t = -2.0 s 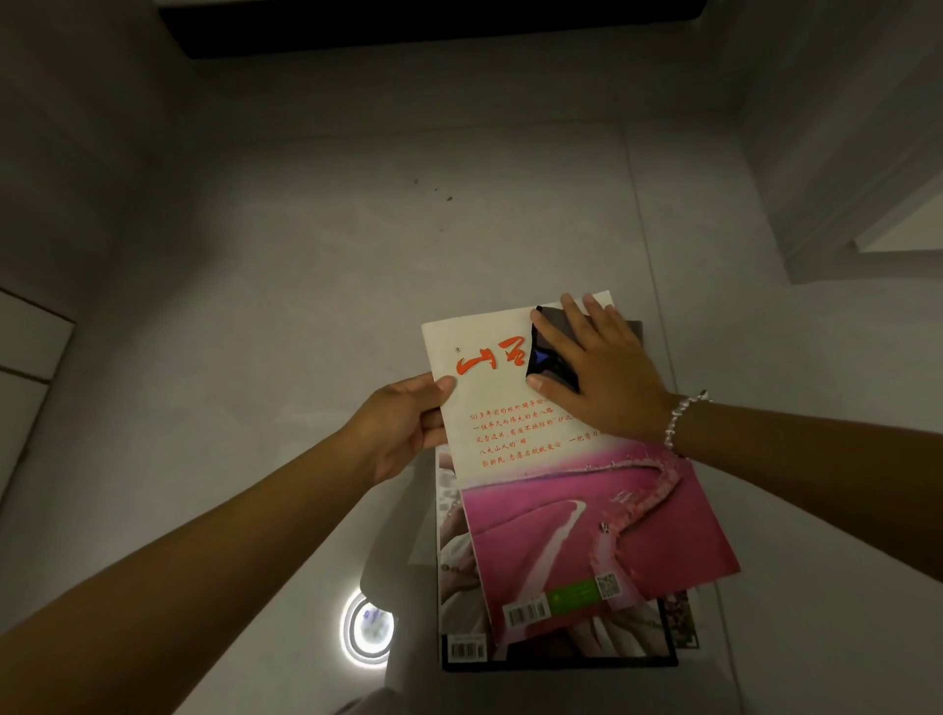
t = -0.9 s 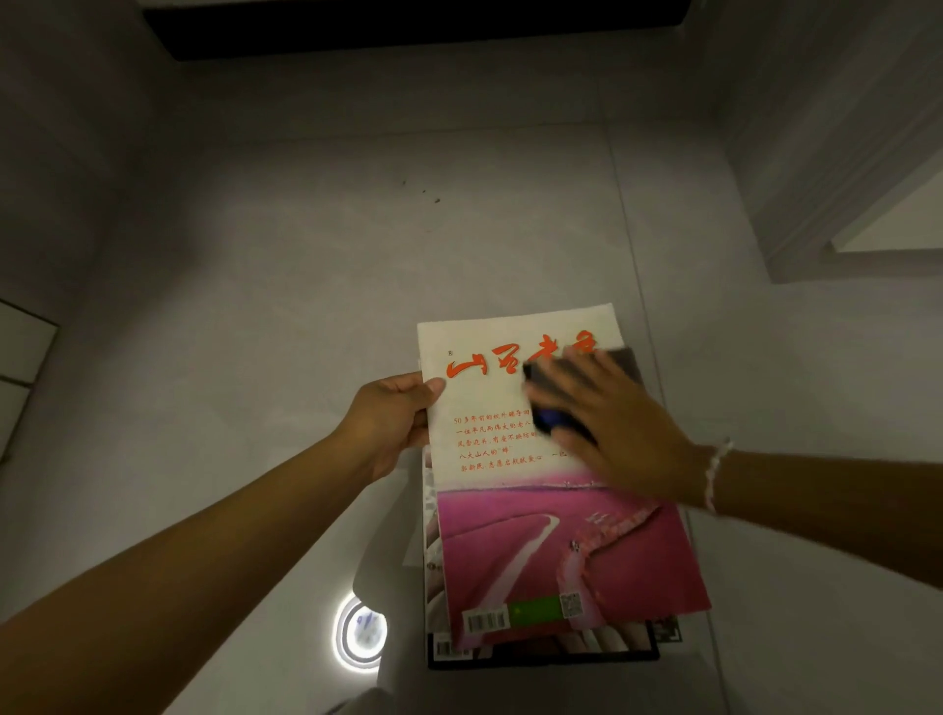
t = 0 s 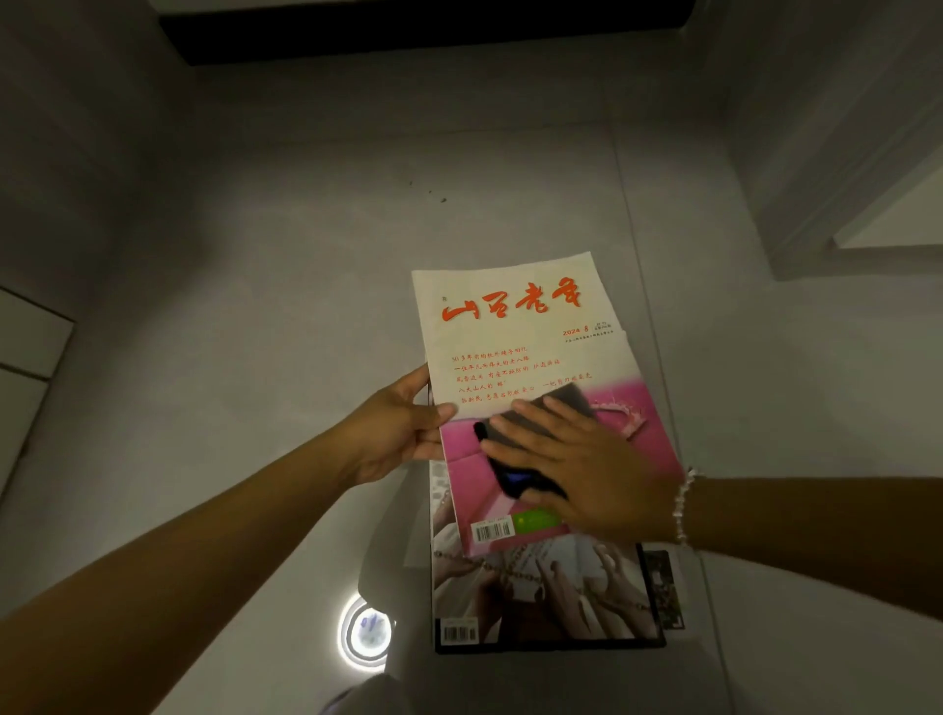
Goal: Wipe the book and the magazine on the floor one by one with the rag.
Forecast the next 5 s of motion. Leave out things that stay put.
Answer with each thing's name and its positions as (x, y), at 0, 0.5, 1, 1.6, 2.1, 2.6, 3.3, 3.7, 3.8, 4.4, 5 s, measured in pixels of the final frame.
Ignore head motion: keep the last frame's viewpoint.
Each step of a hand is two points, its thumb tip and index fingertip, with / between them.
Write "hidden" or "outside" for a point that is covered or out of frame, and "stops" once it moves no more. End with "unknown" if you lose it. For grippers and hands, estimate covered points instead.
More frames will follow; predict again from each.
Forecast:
pink and white magazine: (535, 392) (534, 385) (534, 388) (546, 390) (523, 347) (537, 352) (532, 413) (557, 436) stops
gray rag with black trim: (538, 439) (521, 464) (617, 376) (562, 328) (603, 298) (667, 293) (669, 282) (564, 363) (559, 364) (533, 330) (501, 330)
left hand: (457, 414)/(462, 363) (458, 408)/(468, 373) (455, 402)/(462, 364) (513, 323)/(528, 287) (486, 251)/(502, 207) (425, 340)/(435, 345) (448, 389)/(446, 378) (462, 392)/(477, 392) stops
right hand: (512, 483)/(485, 432) (498, 509)/(476, 449) (591, 388)/(585, 341) (545, 237)/(520, 307) (537, 236)/(525, 269) (607, 251)/(614, 285) (653, 224)/(646, 248) (508, 389)/(502, 339) (514, 399)/(502, 348) (497, 343)/(483, 309) (459, 345)/(447, 312)

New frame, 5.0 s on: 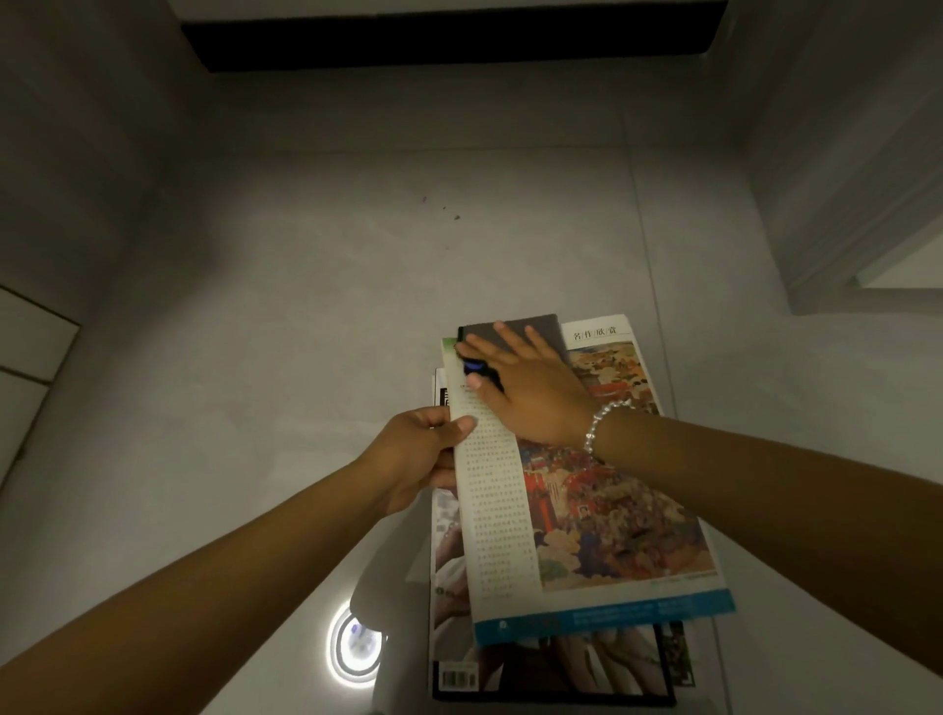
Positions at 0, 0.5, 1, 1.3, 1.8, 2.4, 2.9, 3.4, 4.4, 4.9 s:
pink and white magazine: (567, 466) (549, 454) (545, 450) (545, 440) (547, 437) (546, 441) (548, 444) (563, 445) outside hidden
gray rag with black trim: (511, 357) (561, 332) (542, 428) (519, 445) (603, 400) (592, 387) (589, 300) (572, 388) hidden hidden
left hand: (471, 422)/(483, 427) (454, 398)/(467, 402) (453, 398)/(467, 402) (459, 393)/(472, 398) (459, 411)/(468, 399) (457, 411)/(466, 402) (460, 410)/(469, 401) (503, 334)/(527, 352) (423, 135)/(414, 112) unknown
right hand: (469, 371)/(457, 336) (540, 349)/(531, 305) (539, 475)/(508, 429) (506, 508)/(473, 449) (588, 442)/(571, 393) (580, 424)/(557, 375) (569, 301)/(569, 287) (551, 311)/(536, 356) unknown

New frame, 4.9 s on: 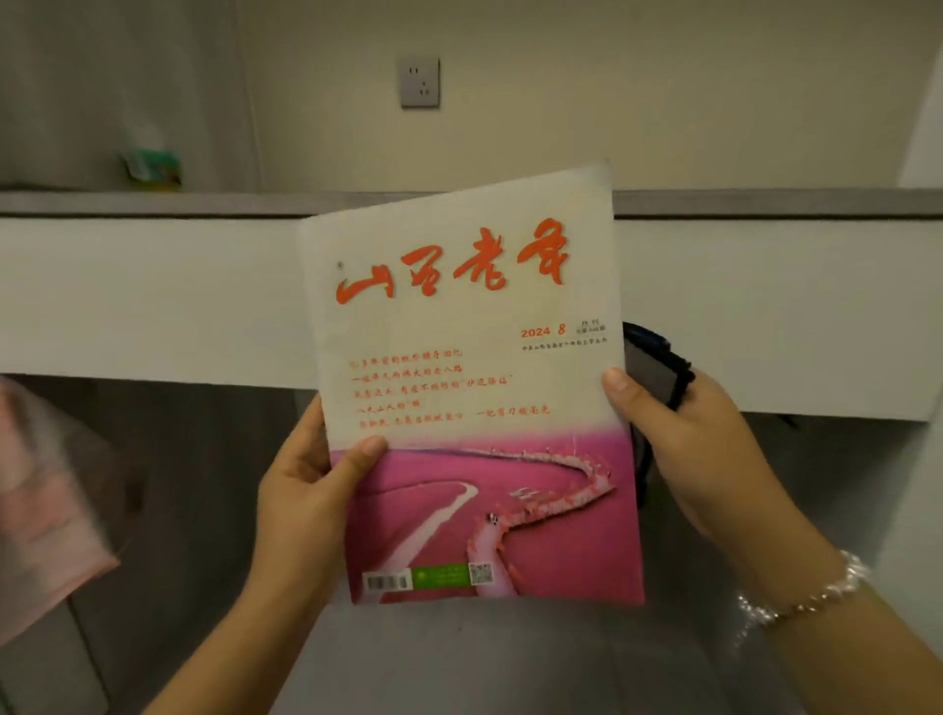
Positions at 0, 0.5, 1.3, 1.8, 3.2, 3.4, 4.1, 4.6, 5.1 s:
pink and white magazine: (474, 401) (549, 121) (562, 165) (617, 155) hidden hidden hidden hidden hidden
gray rag with black trim: (653, 386) (731, 244) (759, 161) (773, 167) (614, 590) (602, 704) outside outside outside
left hand: (378, 437)/(357, 377) (434, 121)/(392, 80) (507, 165)/(461, 117) (591, 170)/(586, 175) (542, 552)/(556, 540) (516, 657)/(523, 641) outside outside outside
right hand: (604, 367)/(586, 349) (677, 175)/(677, 180) (739, 83)/(752, 122) (751, 100)/(780, 98) (609, 521)/(599, 534) (583, 633)/(576, 657) outside outside outside

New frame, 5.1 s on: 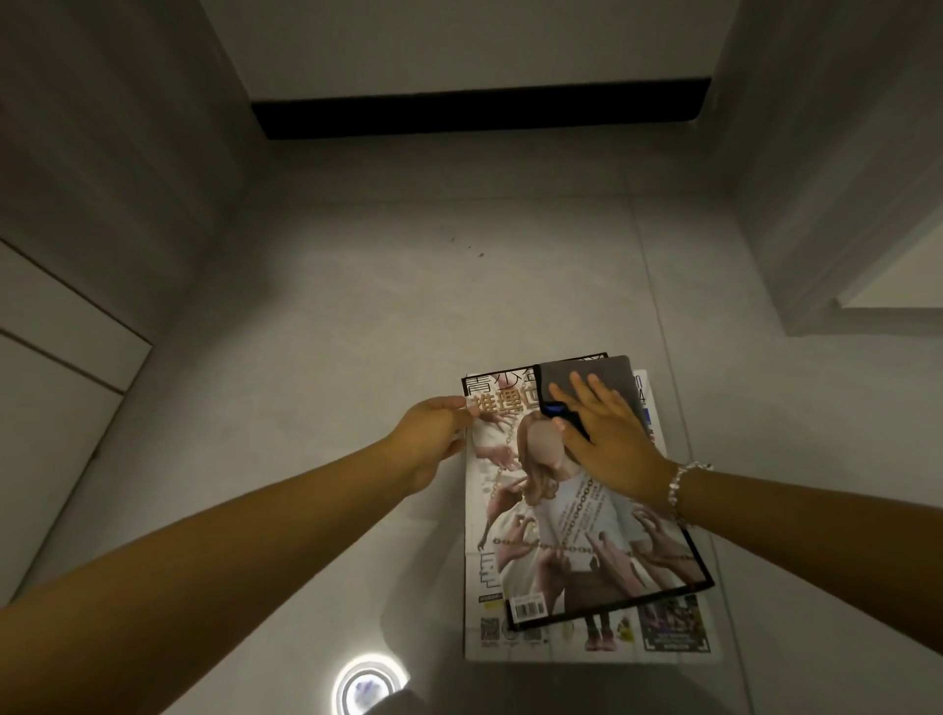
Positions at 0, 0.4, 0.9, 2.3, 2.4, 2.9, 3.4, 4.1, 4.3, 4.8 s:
book with faceless woman on the cover: (572, 482) (564, 461) (563, 453) (569, 442) (569, 446) (570, 430) (573, 432) (571, 434) (568, 426) (569, 423)
gray rag with black trim: (589, 398) (585, 385) (559, 378) (564, 390) (562, 425) (530, 431) (571, 431) (595, 451) (624, 420) (633, 423)
left hand: (475, 413)/(475, 403) (472, 394)/(472, 387) (481, 412)/(490, 392) (490, 400)/(491, 401) stops
right hand: (559, 416)/(551, 374) (550, 397)/(548, 360) (542, 399)/(525, 363) (549, 434)/(529, 394) (560, 468)/(531, 435) (519, 481)/(494, 447) (561, 477)/(539, 439) (584, 486)/(557, 442) (592, 445)/(583, 404) (612, 446)/(596, 404)

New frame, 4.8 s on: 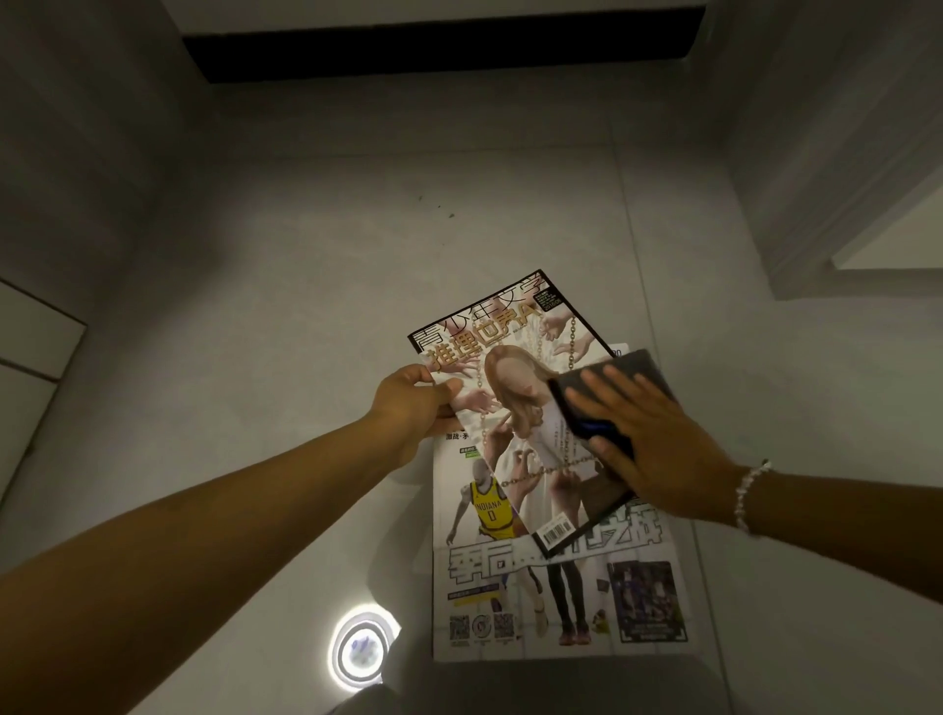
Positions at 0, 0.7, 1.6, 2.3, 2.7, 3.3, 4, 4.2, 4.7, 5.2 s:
book with faceless woman on the cover: (544, 407) (545, 419) (555, 353) (531, 419) (542, 443) (542, 439) (543, 440) (540, 443) (541, 433) (535, 436)
gray rag with black trim: (613, 404) (576, 357) (602, 308) (647, 339) (556, 362) (516, 346) (501, 343) (551, 337) (507, 408) (557, 393)
left hand: (456, 383)/(442, 379) (457, 386)/(451, 373) (483, 293)/(486, 278) (462, 367)/(450, 362) (451, 373)/(469, 375) stops
right hand: (590, 430)/(573, 383) (544, 369)/(537, 326) (560, 281)/(559, 313) (637, 281)/(623, 292) (525, 392)/(508, 349) (470, 373)/(460, 330) (477, 368)/(450, 340) (526, 366)/(503, 330) (493, 455)/(464, 406) (539, 425)/(523, 398)

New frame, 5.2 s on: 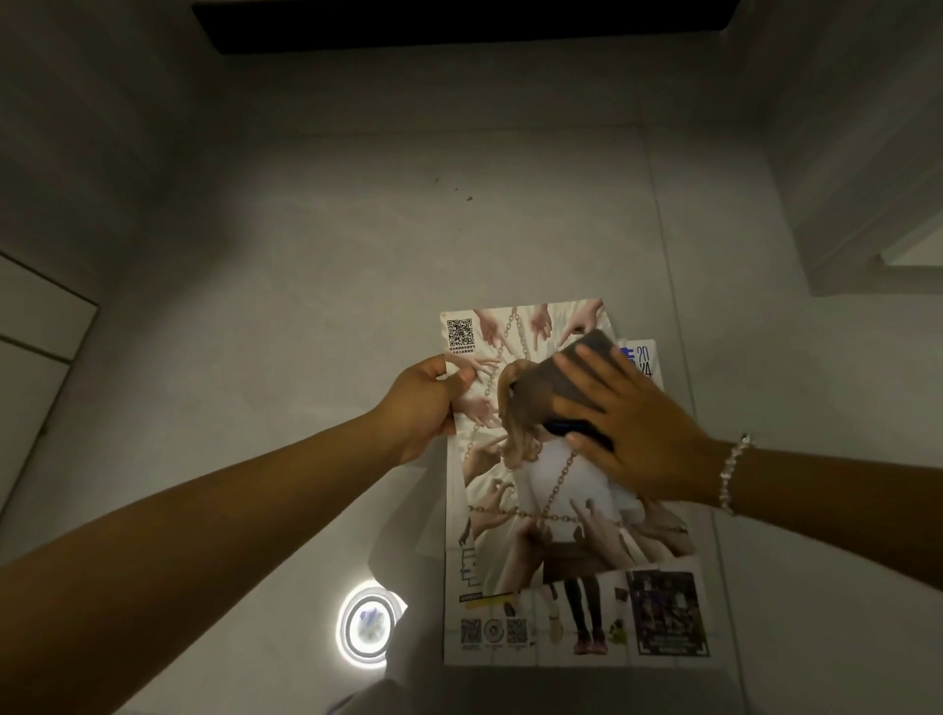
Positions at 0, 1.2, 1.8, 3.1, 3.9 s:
book with faceless woman on the cover: (553, 435) (556, 433) (521, 383) (545, 427) (585, 355)
gray rag with black trim: (578, 392) (595, 304) (620, 359) (667, 268) (641, 278)
left hand: (470, 369)/(483, 369) (485, 382)/(491, 358) (443, 330)/(451, 311) (487, 359)/(494, 347) (553, 216)/(599, 215)
right hand: (559, 425)/(541, 395) (587, 316)/(602, 283) (613, 321)/(591, 336) (676, 240)/(669, 248) (603, 206)/(567, 272)

